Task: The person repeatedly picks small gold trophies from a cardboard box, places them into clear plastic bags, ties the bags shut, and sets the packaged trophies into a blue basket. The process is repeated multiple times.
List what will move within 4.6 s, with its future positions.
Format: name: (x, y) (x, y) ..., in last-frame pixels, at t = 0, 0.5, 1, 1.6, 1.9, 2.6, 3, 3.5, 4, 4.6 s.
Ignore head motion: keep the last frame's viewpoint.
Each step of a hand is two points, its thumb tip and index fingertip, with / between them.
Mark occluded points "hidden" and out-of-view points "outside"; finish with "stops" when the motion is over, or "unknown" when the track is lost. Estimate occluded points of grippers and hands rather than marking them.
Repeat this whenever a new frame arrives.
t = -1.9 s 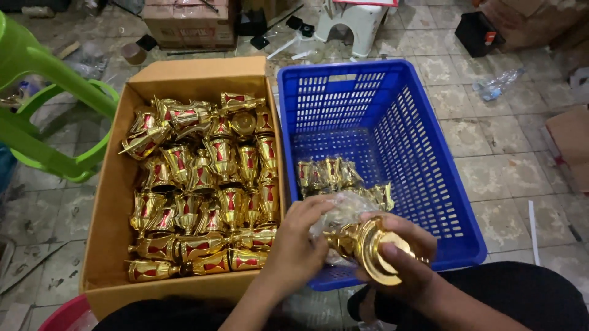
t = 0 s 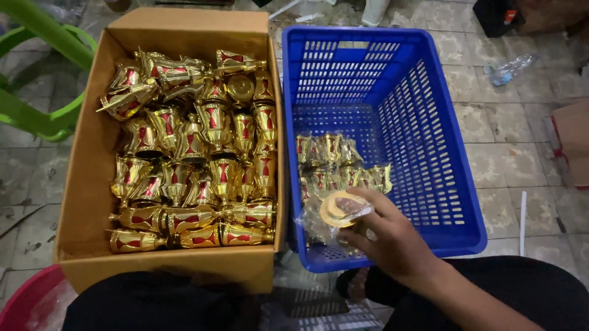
small gold trophy with red inlay: (335, 213) (344, 204) (353, 192) (333, 226) (330, 245) (339, 255) (338, 263) (335, 221) (340, 249) (338, 231)
clear plastic bag: (322, 221) (351, 199) (333, 189) (326, 217) (329, 237) (345, 251) (346, 252) (324, 196) (340, 219) (338, 197)
right hand: (343, 237)/(342, 211) (363, 214)/(369, 181) (370, 207)/(385, 170) (353, 226)/(343, 199) (350, 241)/(334, 222) (358, 272)/(331, 227) (357, 261)/(332, 240) (371, 226)/(366, 211) (371, 244)/(375, 223) (350, 239)/(346, 211)

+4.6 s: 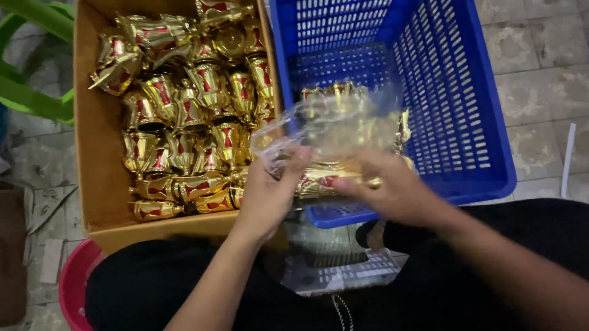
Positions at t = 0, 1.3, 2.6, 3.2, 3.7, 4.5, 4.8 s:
small gold trophy with red inlay: (327, 180) (310, 187) (312, 199) (306, 198) (305, 197) (305, 204) (305, 208)
clear plastic bag: (324, 143) (300, 170) (306, 192) (306, 193) (305, 191) (305, 198) (305, 203)
left hand: (305, 153)/(310, 161) (296, 166)/(299, 156) (248, 154)/(261, 174) (281, 161)/(305, 176) (301, 164)/(323, 167) (306, 182)/(294, 182) (309, 177)/(310, 182)
right hand: (341, 187)/(338, 156) (345, 141)/(334, 139) (322, 149)/(307, 158) (316, 163)/(299, 155) (312, 168)/(307, 154) (310, 195)/(303, 181) (313, 187)/(318, 186)

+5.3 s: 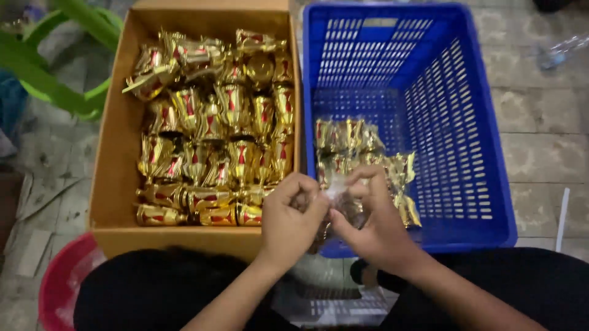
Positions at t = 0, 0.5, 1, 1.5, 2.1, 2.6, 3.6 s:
small gold trophy with red inlay: (333, 217) (320, 218) (351, 223) (366, 172) (330, 226) (328, 239) (368, 200)
clear plastic bag: (333, 208) (326, 215) (352, 220) (362, 176) (331, 222) (330, 241) (368, 200)
left hand: (324, 202)/(320, 208) (333, 212)/(325, 214) (341, 220)/(335, 229) (316, 192)/(316, 201) (321, 201)/(318, 198) (316, 198)/(311, 206) (307, 180)/(306, 174)
right hand: (332, 216)/(341, 188) (338, 211)/(332, 202) (347, 233)/(346, 223) (378, 193)/(380, 194) (357, 251)/(353, 236) (343, 240)/(327, 206) (382, 197)/(375, 159)

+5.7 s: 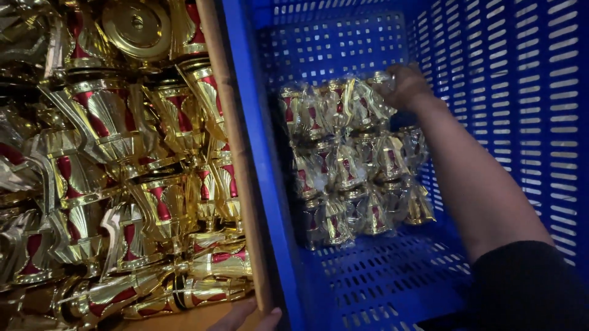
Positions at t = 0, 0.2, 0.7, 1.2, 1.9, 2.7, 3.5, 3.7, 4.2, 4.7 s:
small gold trophy with red inlay: (388, 89) (388, 91) (391, 89) (391, 93) (400, 92) (394, 107) (389, 107) (400, 106) hidden hidden
clear plastic bag: (387, 87) (386, 89) (391, 88) (391, 92) (400, 92) (394, 107) (389, 107) (400, 106) hidden hidden
right hand: (377, 90)/(389, 72) (376, 93)/(388, 77) (358, 108)/(374, 65) (356, 108)/(371, 87) (394, 84)/(419, 43) (393, 94)/(403, 70) (385, 100)/(387, 72) (408, 72)/(421, 31) (223, 102)/(223, 75) (251, 105)/(217, 50)

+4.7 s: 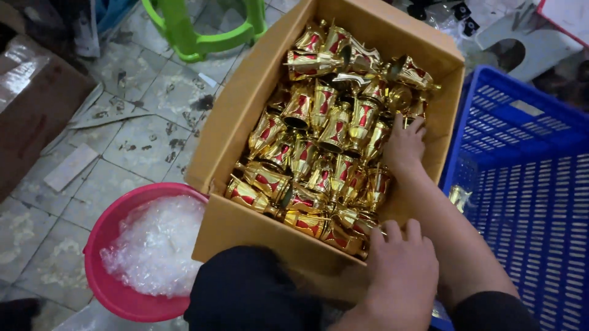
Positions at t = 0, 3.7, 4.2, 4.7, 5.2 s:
clear plastic bag: hidden (105, 262) (91, 272) (215, 274) (524, 306)
left hand: (421, 258)/(412, 248) (86, 275)/(72, 271) (110, 284)/(71, 277) (167, 315)/(158, 256) (495, 295)/(498, 247)

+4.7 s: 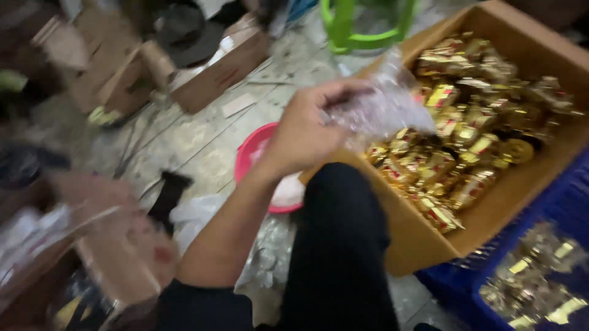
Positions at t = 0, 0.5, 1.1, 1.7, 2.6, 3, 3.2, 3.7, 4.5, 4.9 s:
small gold trophy with red inlay: hidden (507, 315) (491, 295) (488, 301) outside outside outside (571, 300) (563, 286) (564, 292)
clear plastic bag: (382, 109) (584, 263) (513, 258) (510, 233) (569, 276) outside (557, 303) (580, 290) outside (582, 307)
left hand: (349, 121)/(361, 89) (558, 243)/(578, 213) (504, 233)/(513, 236) (494, 219)/(537, 203) (521, 242)/(566, 234) (524, 299)/(573, 292) (542, 301)/(585, 286) (548, 294)/outside outside outside/(548, 234)

